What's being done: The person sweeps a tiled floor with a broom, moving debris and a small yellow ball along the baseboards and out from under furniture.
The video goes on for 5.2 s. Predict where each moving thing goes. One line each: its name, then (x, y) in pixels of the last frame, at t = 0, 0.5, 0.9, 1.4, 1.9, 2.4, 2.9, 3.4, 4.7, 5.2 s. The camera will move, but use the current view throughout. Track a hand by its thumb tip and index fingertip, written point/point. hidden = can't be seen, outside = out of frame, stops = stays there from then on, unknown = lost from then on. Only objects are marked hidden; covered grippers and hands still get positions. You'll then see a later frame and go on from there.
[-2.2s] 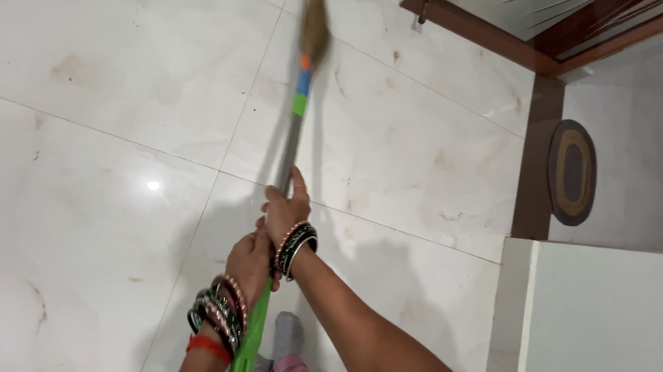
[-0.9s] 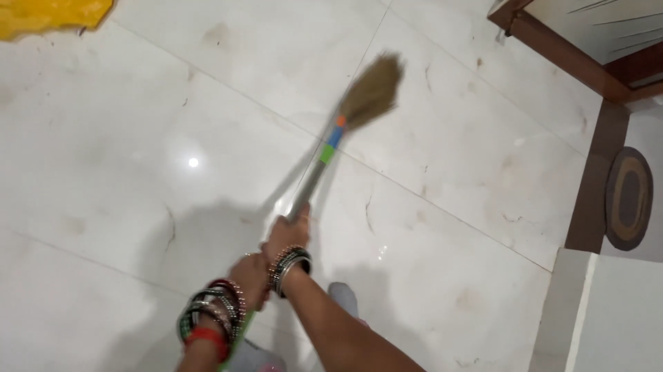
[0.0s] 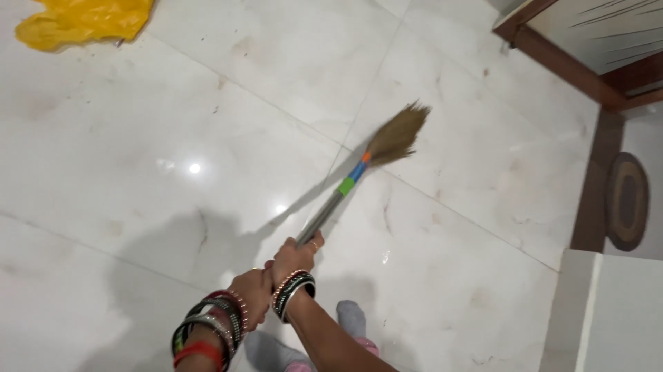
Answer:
grass broom with green grip: (329, 209) (224, 139) (336, 150) (284, 123) (425, 104) (356, 87) (469, 64) (359, 48) outside (493, 36)
left hand: (271, 267)/(269, 298) (213, 230)/(235, 254) (297, 226)/(311, 252) (299, 211)/(324, 228) (398, 177)/(410, 195) (360, 170)/(378, 187) (450, 113)/(462, 128) (365, 121)/(380, 135) (446, 89)/(458, 101) (476, 91)/(486, 104)
right hand: (291, 240)/(319, 230) (212, 192)/(237, 161) (310, 194)/(334, 175) (295, 176)/(301, 148) (411, 142)/(424, 128) (372, 133)/(371, 109) (452, 90)/(462, 81) (357, 89)/(365, 72) (463, 34)/(456, 20) (485, 60)/(489, 54)

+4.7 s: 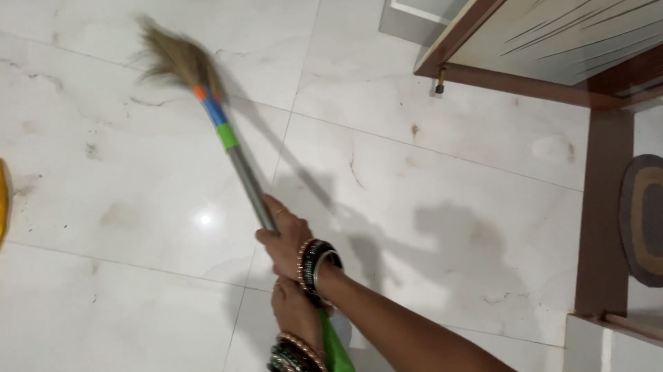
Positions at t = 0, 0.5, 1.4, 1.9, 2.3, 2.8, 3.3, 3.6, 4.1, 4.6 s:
grass broom with green grip: (243, 173) (352, 162) (365, 144) (227, 146) (328, 94) (288, 101) (371, 53) (340, 41) (313, 8) (338, 20)
left hand: (281, 277)/(306, 279) (342, 239)/(357, 253) (352, 198)/(367, 220) (250, 235)/(274, 246) (321, 195)/(331, 208) (311, 183)/(330, 192) (362, 130)/(375, 150) (346, 108)/(363, 123) (337, 95)/(355, 104) (342, 86)/(356, 94)
right hand: (262, 234)/(271, 193) (340, 204)/(358, 178) (350, 173)/(370, 153) (239, 196)/(251, 164) (313, 145)/(332, 121) (298, 137)/(305, 114) (363, 90)/(376, 74) (340, 80)/(345, 62) (322, 48)/(325, 32) (333, 56)/(345, 41)

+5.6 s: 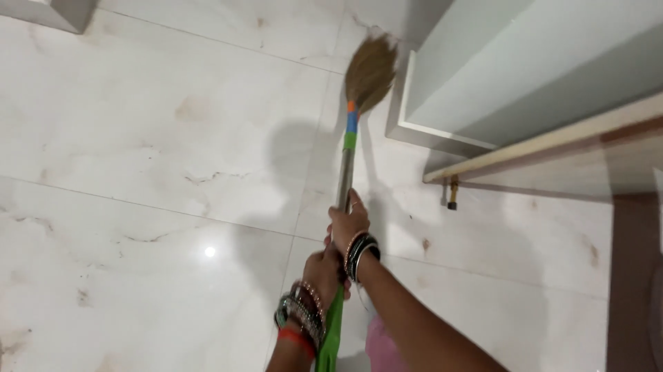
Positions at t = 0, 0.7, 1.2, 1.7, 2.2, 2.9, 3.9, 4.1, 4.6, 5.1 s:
grass broom with green grip: (345, 176) (359, 114) (303, 138) (345, 80) (285, 83) (335, 73) (314, 47) (296, 44) outside outside
left hand: (332, 244)/(343, 262) (351, 203)/(360, 213) (324, 215)/(342, 225) (350, 166)/(364, 182) (285, 148)/(300, 159) (281, 127)/(294, 139) (264, 98)/(279, 111) (248, 111)/(260, 120) (269, 45)/(276, 59) (271, 36)/(285, 51)
right hand: (331, 209)/(352, 190) (349, 160)/(362, 138) (310, 178)/(317, 150) (344, 124)/(355, 104) (280, 123)/(291, 100) (318, 94)/(344, 95) (298, 69)/(313, 76) (273, 75)/(288, 72) outside (300, 20)/(318, 22)

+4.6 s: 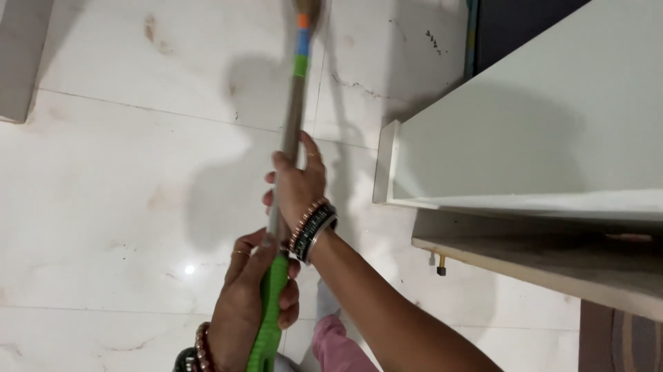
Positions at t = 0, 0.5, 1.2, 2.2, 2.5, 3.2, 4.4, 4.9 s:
grass broom with green grip: (293, 119) (309, 127) (338, 109) (302, 60) (276, 84) (342, 69) (300, 2) (334, 25)
left hand: (264, 242)/(271, 237) (263, 210)/(278, 216) (267, 180)/(276, 187) (214, 103)/(228, 120) (199, 137)/(214, 153) (251, 82)/(257, 96) outside/(204, 14) (250, 3)/(249, 30)
right hand: (273, 156)/(298, 134) (289, 157)/(307, 145) (309, 130)/(334, 130) (272, 79)/(299, 84) (247, 104)/(274, 104) (321, 82)/(308, 88) (269, 4)/(296, 34) (314, 34)/(323, 55)

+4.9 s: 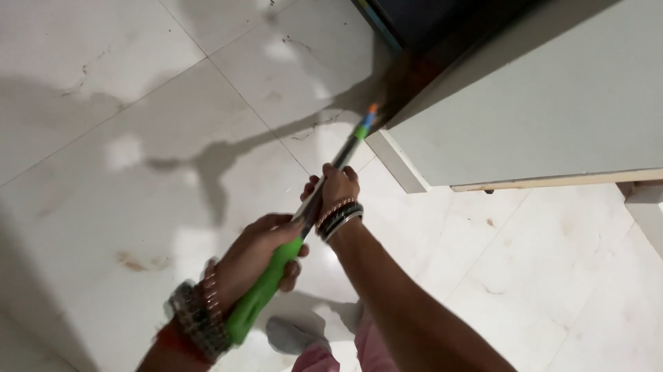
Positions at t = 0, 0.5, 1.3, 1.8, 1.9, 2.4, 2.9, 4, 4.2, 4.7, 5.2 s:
grass broom with green grip: (345, 155) (393, 125) (410, 97) (442, 69) (442, 59) (431, 86) (373, 131) (303, 167) (322, 154) (316, 153) (321, 136)
small yellow ball: hidden hidden hidden hidden hidden hidden hidden (317, 110) (309, 117) (289, 136) (279, 179)
left hand: (300, 227)/(299, 233) (336, 191)/(334, 200) (364, 150)/(369, 161) (419, 79)/(422, 99) (432, 53)/(435, 70) (401, 112)/(410, 116) (321, 192)/(331, 209) (296, 254)/(313, 267) (317, 266)/(340, 284) (307, 238)/(326, 248) (358, 246)/(387, 260)
right hand: (326, 169)/(334, 168) (369, 147)/(386, 143) (386, 122)/(397, 118) (465, 55)/(470, 53) (466, 39)/(462, 43) (401, 115)/(407, 116) (336, 165)/(353, 159) (304, 201)/(313, 182) (320, 205)/(332, 181) (305, 190)/(320, 171) (334, 187)/(335, 161)

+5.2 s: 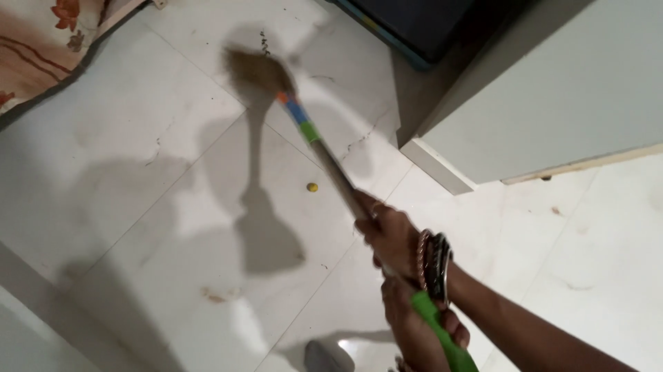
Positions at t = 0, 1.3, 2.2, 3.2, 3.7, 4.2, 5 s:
grass broom with green grip: (334, 174) (336, 122) (400, 181) (410, 179) (383, 248) (389, 274) (451, 220)
small leafy sprig: (264, 43) (185, 168) (185, 168) (185, 168) hidden hidden hidden
left hand: (387, 275)/(420, 287) (363, 166)/(386, 170) (446, 255)/(478, 254) (481, 237)/(498, 225) (451, 289)/(476, 272) (444, 327)/(446, 295) (460, 226)/(417, 209)
right hand: (354, 220)/(352, 193) (333, 149)/(334, 144) (416, 217)/(406, 187) (437, 207)/(419, 178) (415, 271)/(391, 239) (427, 296)/(410, 267) (507, 270)/(482, 244)

